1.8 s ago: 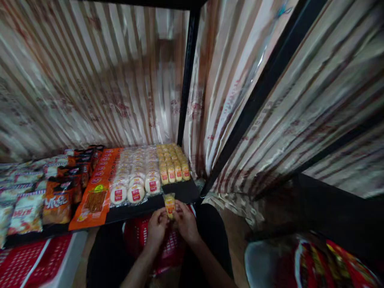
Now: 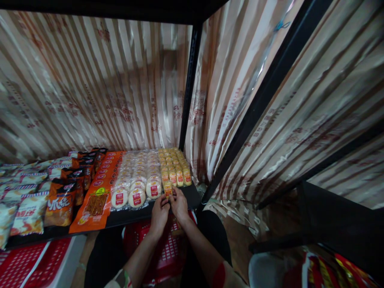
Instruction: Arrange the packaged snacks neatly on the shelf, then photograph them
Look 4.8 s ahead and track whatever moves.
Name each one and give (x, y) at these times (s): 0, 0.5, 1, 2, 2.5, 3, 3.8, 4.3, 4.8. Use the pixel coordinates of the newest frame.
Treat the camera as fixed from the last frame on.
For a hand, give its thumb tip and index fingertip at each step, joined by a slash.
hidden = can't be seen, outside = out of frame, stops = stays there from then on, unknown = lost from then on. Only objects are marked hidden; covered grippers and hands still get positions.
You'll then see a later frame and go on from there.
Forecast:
left hand: (168, 205)/(167, 195) (166, 204)/(167, 193) (166, 203)/(167, 193) (166, 201)/(167, 192) (165, 201)/(166, 190) (164, 200)/(165, 191) (161, 177)/(161, 168) (165, 159)/(163, 153) (168, 159)/(167, 153)
right hand: (172, 195)/(169, 187) (171, 193)/(170, 189) (171, 193)/(170, 189) (170, 193)/(168, 190) (170, 194)/(169, 187) (172, 193)/(170, 186) (175, 170)/(177, 162) (174, 154)/(177, 149) (172, 155)/(174, 150)

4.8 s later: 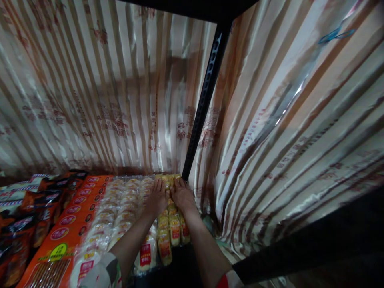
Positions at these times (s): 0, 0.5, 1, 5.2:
left hand: (166, 192)/(165, 183) (166, 185)/(166, 178) (166, 188)/(167, 180) outside
right hand: (172, 188)/(175, 179) (172, 184)/(175, 175) (172, 183)/(175, 176) outside

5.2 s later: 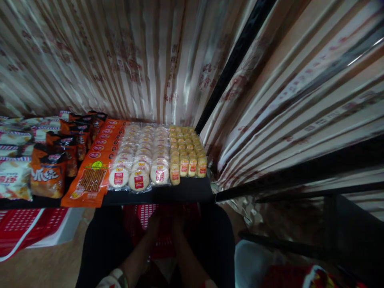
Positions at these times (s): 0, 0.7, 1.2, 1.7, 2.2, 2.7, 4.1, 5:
small yellow snack packet: hidden (170, 207) (172, 206) (173, 205) (172, 202) (174, 201) (183, 169) (181, 167)
left hand: (166, 214)/(167, 213) (165, 222)/(165, 218) (163, 224)/(165, 220) (164, 220)/(167, 215) (165, 214)/(169, 209) (172, 210)/(176, 207) (173, 197)/(179, 185) (170, 195)/(177, 185)
right hand: (175, 205)/(174, 206) (181, 214)/(180, 214) (185, 218)/(184, 212) (184, 223)/(186, 210) (179, 225)/(178, 215) (177, 222)/(181, 211) (187, 180)/(190, 175) (188, 182)/(190, 172)

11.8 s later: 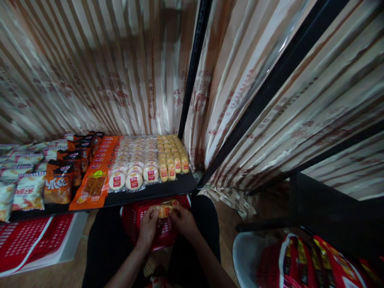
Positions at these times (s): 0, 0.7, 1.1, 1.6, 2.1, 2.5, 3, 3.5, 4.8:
small yellow snack packet: (165, 210) (168, 205) (178, 191) (182, 176) (181, 169) stops
left hand: (160, 207)/(160, 215) (166, 197)/(160, 206) (174, 190)/(175, 194) (177, 186)/(178, 183) (176, 184)/(177, 179) (175, 185)/(177, 180) (174, 187)/(177, 182) (173, 188)/(177, 184) unknown
right hand: (170, 211)/(169, 212) (169, 213)/(168, 202) (177, 197)/(178, 192) (182, 178)/(184, 175) (180, 171)/(183, 169) (180, 173)/(184, 167) (181, 174)/(180, 169) (181, 175)/(180, 173) (169, 200)/(168, 200)

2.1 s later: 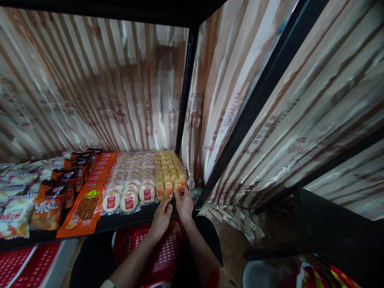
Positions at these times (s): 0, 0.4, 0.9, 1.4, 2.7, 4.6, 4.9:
right hand: (177, 190)/(180, 187) (177, 191)/(181, 185) (177, 192)/(176, 187) (178, 194)/(176, 192) (166, 223)/(165, 222) unknown

